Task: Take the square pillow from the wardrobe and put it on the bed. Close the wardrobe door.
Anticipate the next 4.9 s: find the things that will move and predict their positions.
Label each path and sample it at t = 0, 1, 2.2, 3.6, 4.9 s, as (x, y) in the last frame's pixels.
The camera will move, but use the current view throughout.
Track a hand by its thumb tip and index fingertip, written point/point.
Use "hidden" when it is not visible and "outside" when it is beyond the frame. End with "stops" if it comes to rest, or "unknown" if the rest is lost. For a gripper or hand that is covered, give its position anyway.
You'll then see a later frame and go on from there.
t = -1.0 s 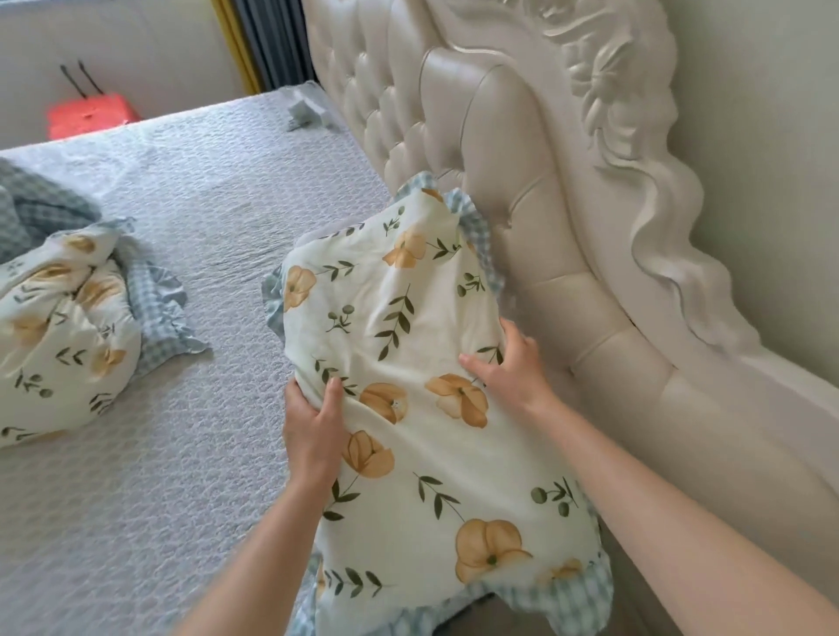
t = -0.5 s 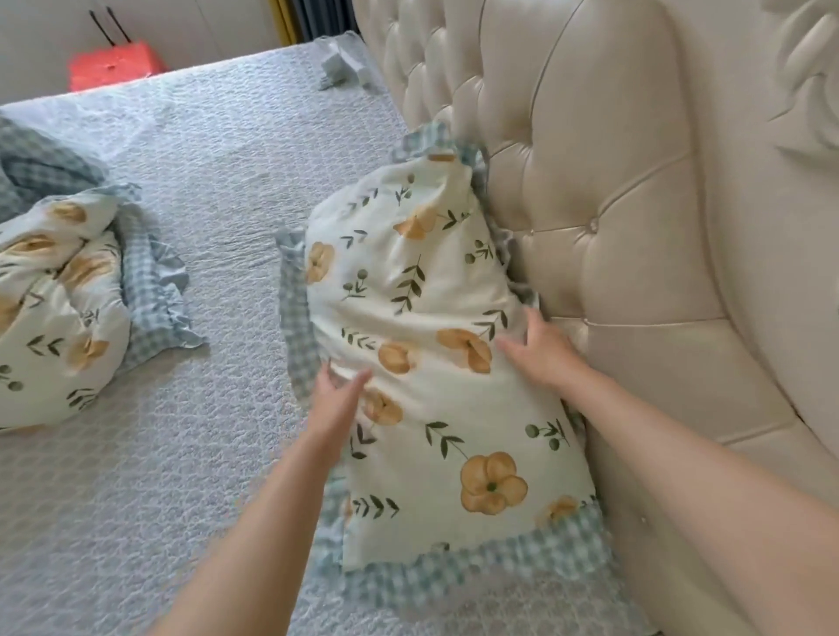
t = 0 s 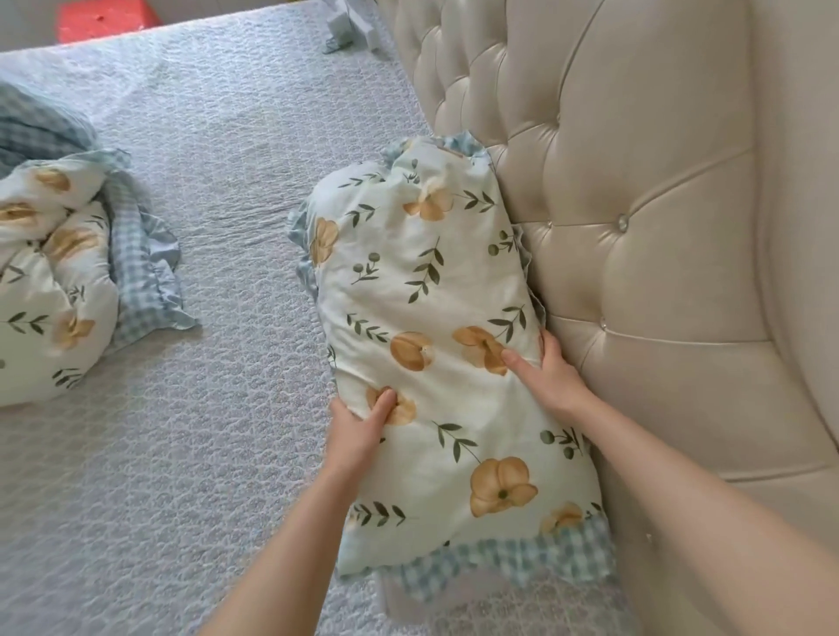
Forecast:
floral pillow with blue checked ruffle: (439, 354) (441, 376) hidden hidden hidden
left hand: (394, 391)/(362, 397) (392, 522)/(373, 501) unknown
right hand: (503, 348)/(538, 328) (525, 459)/(550, 409) unknown

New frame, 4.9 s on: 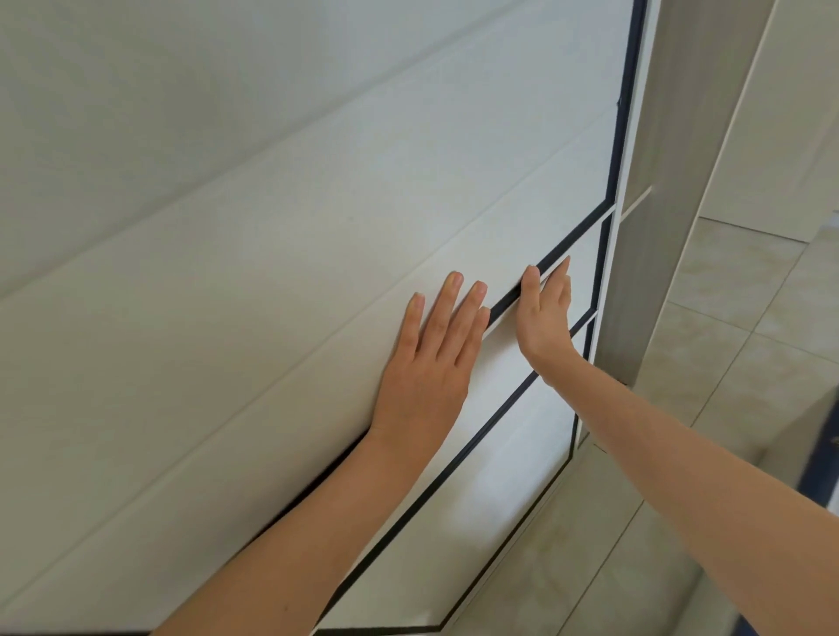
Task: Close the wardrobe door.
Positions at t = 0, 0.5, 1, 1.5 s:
white sliding wardrobe door with black trim: (354, 302) (456, 221) (520, 178) (545, 159)
left hand: (456, 342)/(483, 290) (566, 247)/(588, 195) (629, 189)/(643, 146) (652, 168)/(668, 127)
right hand: (535, 265)/(569, 256) (620, 189)/(637, 188) (666, 150)/(676, 149) (685, 131)/(694, 134)

